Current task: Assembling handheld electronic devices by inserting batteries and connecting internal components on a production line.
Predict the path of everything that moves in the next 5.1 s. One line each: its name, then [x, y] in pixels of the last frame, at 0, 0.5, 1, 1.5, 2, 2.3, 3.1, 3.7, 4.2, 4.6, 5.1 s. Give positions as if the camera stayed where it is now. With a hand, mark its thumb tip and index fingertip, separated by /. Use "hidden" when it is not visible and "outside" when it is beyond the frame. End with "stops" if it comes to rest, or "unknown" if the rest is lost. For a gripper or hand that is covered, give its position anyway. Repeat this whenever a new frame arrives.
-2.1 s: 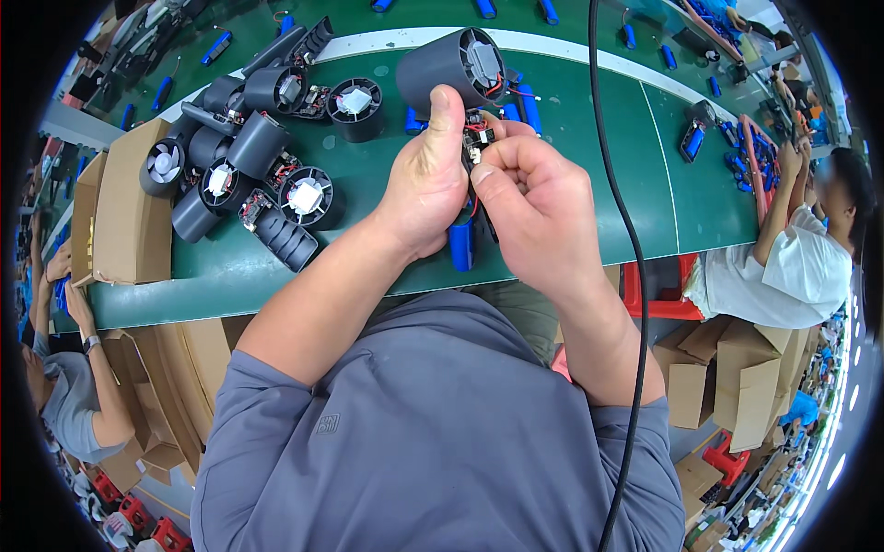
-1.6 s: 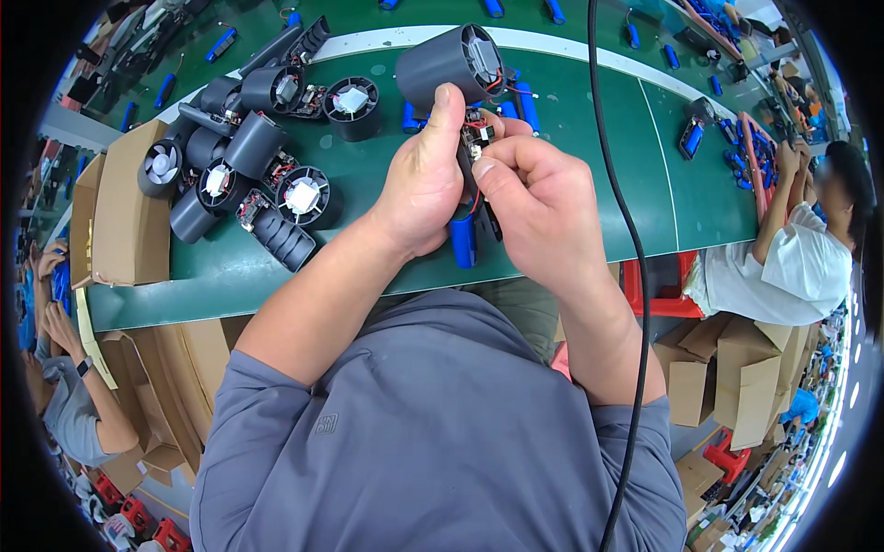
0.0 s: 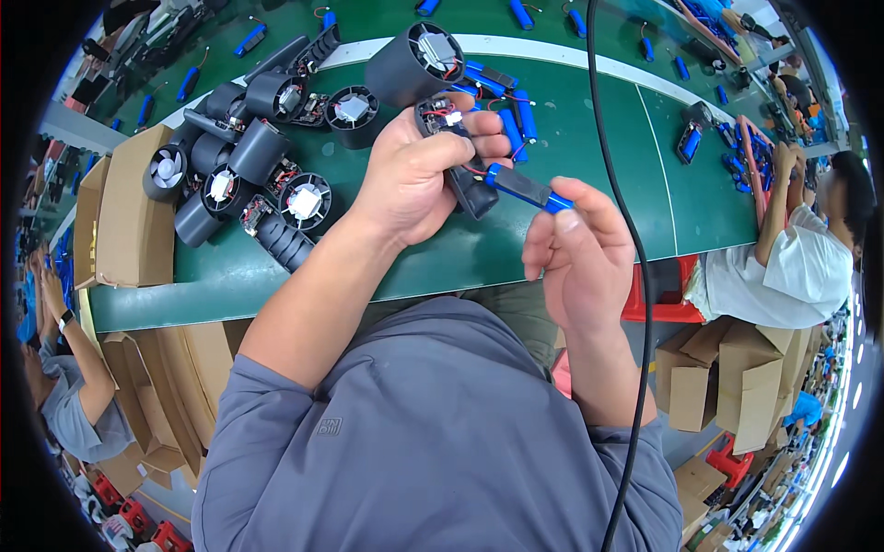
dark gray handheld fan body: [439, 117] [445, 124] [443, 124] [482, 131] [645, 121] [662, 118] [673, 120] stops
blue battery with wire lead: [528, 189] [489, 175] [475, 189] [508, 195] [652, 161] [666, 144] [683, 147] stops
dark gray handheld fan body: [326, 110] [326, 110] [326, 110] [326, 110] [326, 110] [326, 110] [326, 110] [333, 114] [358, 82] [342, 17] [426, 156]
blue battery with wire lead: hidden hidden hidden hidden [492, 187] [498, 173] [500, 181] [529, 224] [509, 235] [518, 239] [497, 237]
left hand: [468, 146]/[476, 102] [455, 128]/[486, 109] [476, 150]/[485, 108] [516, 157]/[510, 132] [487, 146]/[488, 138] [499, 187]/[486, 171] [498, 197]/[491, 181] [344, 145]/[340, 80] [348, 110]/[361, 64] [359, 43]/[338, 20] [460, 155]/[455, 134]
right hand: [557, 215]/[555, 182] [504, 216]/[512, 186] [483, 221]/[499, 184] [509, 221]/[528, 194] [654, 181]/[651, 178] [671, 160]/[671, 167] [554, 191]/[553, 181] [556, 179]/[551, 176] [508, 190]/[506, 197] [520, 193]/[517, 195] [494, 182]/[494, 182]

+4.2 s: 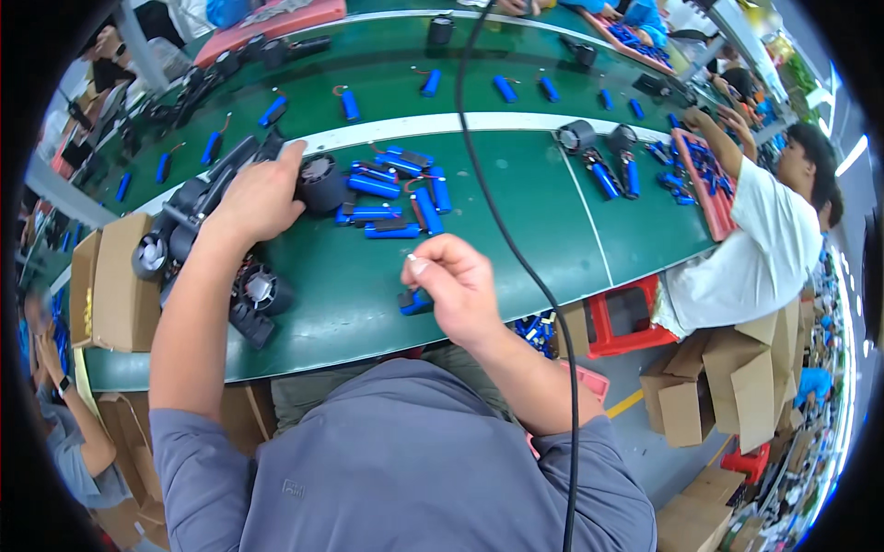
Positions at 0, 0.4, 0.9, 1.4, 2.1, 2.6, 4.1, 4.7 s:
dark gray handheld fan body: [293, 181] [271, 128] [326, 248] [321, 245] [324, 242] [323, 248] [331, 244] [319, 234]
blue battery with wire lead: [416, 299] [427, 302] [397, 304] [379, 283] [349, 314] [345, 310] [339, 299] [337, 292]
left hand: [290, 204]/[296, 162] [289, 147]/[272, 127] [361, 241]/[361, 222] [345, 243]/[358, 213] [321, 225]/[349, 212] [331, 217]/[355, 213] [337, 213]/[366, 225] [315, 206]/[349, 208]
right hand: [414, 261]/[414, 267] [428, 261]/[426, 264] [396, 257]/[396, 257] [393, 258]/[395, 254] [365, 270]/[364, 277] [363, 257]/[362, 268] [356, 256]/[358, 256] [357, 238]/[362, 232]

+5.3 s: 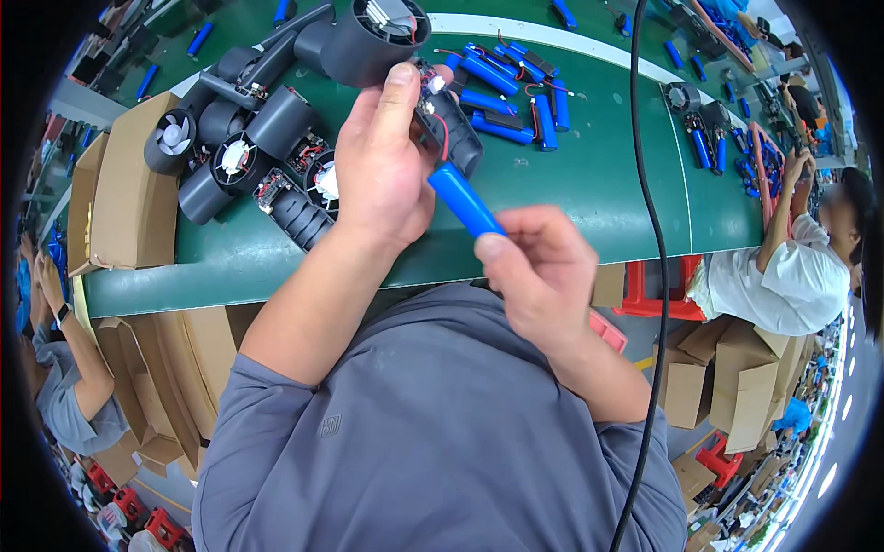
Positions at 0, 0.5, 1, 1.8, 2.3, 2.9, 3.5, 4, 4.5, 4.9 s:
dark gray handheld fan body: [425, 90] [443, 100] [435, 98] [457, 114] [530, 106] [670, 110] stops
blue battery with wire lead: [466, 203] [500, 165] [474, 150] [504, 168] [565, 153] [677, 139] stops
dark gray handheld fan body: [320, 41] [320, 41] [320, 41] [320, 41] [320, 41] [320, 41] outside [397, 109] [436, 123] [432, 123]
left hand: [406, 68]/[437, 75] [452, 107]/[471, 85] [414, 94]/[463, 84] [498, 140]/[498, 109] [496, 144]/[510, 138] [533, 202]/[530, 190] [444, 105]/[442, 85] [422, 92]/[435, 91] [464, 111]/[468, 116] [463, 110]/[466, 117]
right hand: [482, 238]/[492, 222] [524, 194]/[523, 198] [491, 182]/[498, 187] [509, 199]/[522, 173] [589, 172]/[577, 168] [568, 84]/[562, 71] [469, 1]/outside [572, 110]/[571, 108] [544, 92]/[554, 75] [555, 112]/[568, 97]

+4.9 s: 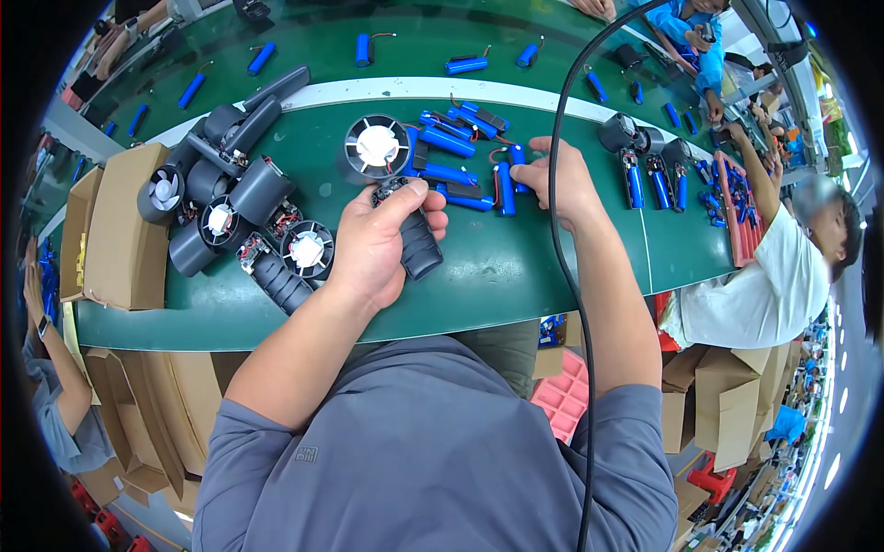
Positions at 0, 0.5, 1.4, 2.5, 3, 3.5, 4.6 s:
dark gray handheld fan body: [395, 192] [406, 194] [388, 180] [392, 195] [404, 198] [403, 199] [432, 200]
blue battery with wire lead: [519, 167] [511, 177] [479, 225] [481, 251] [466, 253] [451, 254] [432, 282]
left hand: [421, 181]/[426, 185] [439, 190]/[435, 186] [427, 177]/[418, 167] [429, 197]/[427, 173] [443, 213]/[439, 188] [436, 200]/[438, 186] [423, 172]/[457, 175]
right hand: [515, 170]/[529, 153] [500, 180]/[503, 169] [470, 221]/[460, 183] [500, 244]/[469, 196] [475, 242]/[461, 215] [459, 234]/[459, 231] [453, 222]/[448, 239]

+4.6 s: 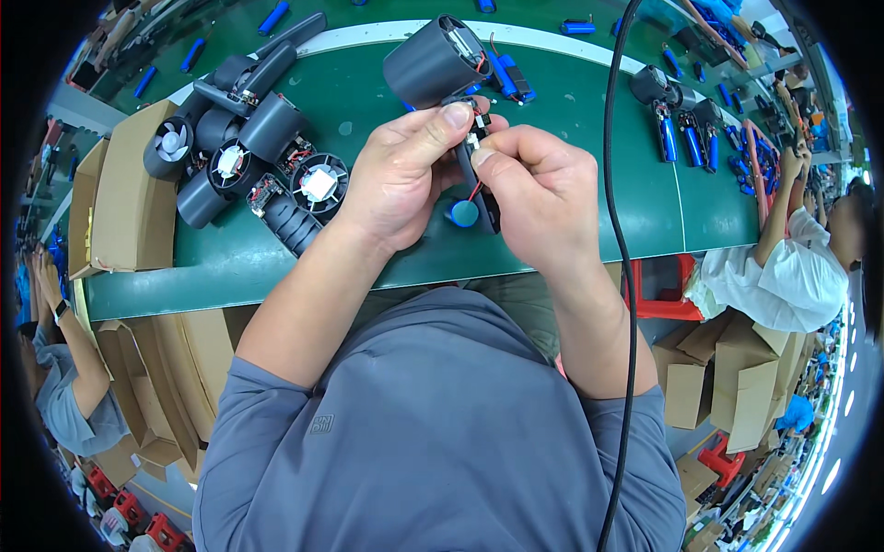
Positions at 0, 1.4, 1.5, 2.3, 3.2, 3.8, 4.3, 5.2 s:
dark gray handheld fan body: [464, 121] [414, 92] [411, 91] [445, 106] [480, 115] [636, 99] [664, 103] [663, 101]
blue battery with wire lead: [463, 214] [444, 178] [448, 186] [482, 158] [515, 159] [643, 120] [672, 124] [672, 128]
left hand: [452, 96]/[488, 106] [385, 73]/[431, 79] [383, 73]/[432, 78] [461, 108]/[474, 97] [508, 163]/[498, 134] [597, 470]/[645, 377] [590, 482]/[627, 401] [455, 181]/[444, 155]
right hand: [485, 151]/[479, 169] [450, 205]/[466, 187] [447, 213]/[463, 197] [485, 185]/[516, 198] [524, 179]/[525, 172] [639, 124]/[660, 121] [663, 119]/[683, 111] [475, 129]/[494, 128]

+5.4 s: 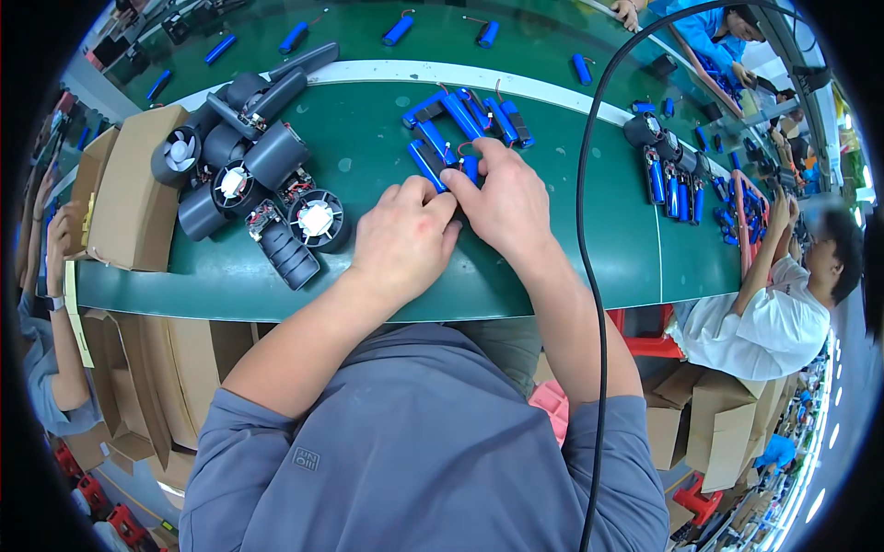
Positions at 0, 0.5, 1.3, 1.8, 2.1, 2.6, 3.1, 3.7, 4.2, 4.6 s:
blue battery with wire lead: [468, 172] [494, 211] hidden hidden [452, 319] [430, 348] [465, 329] [501, 309] hidden hidden
dark gray handheld fan body: [264, 219] [264, 219] [264, 219] [264, 219] [264, 219] [275, 204] [322, 213] [452, 199] [430, 193] [408, 160]
left hand: [451, 228]/[446, 207] [448, 208]/[449, 170] [477, 184]/[478, 180] [465, 205]/[472, 210] [363, 239]/[364, 227] [279, 213]/[232, 192] [327, 224]/[344, 189] [483, 229]/[462, 170] [454, 211]/[447, 172] [445, 177]/[435, 138]
right hand: [454, 175]/[480, 160] [479, 197]/[498, 172] [488, 236]/[491, 247] [463, 246]/[468, 248] [485, 263]/[480, 271] [436, 261]/[428, 254] [448, 267]/[452, 270] [483, 252]/[480, 266] [472, 233]/[474, 228] [442, 268]/[449, 270]

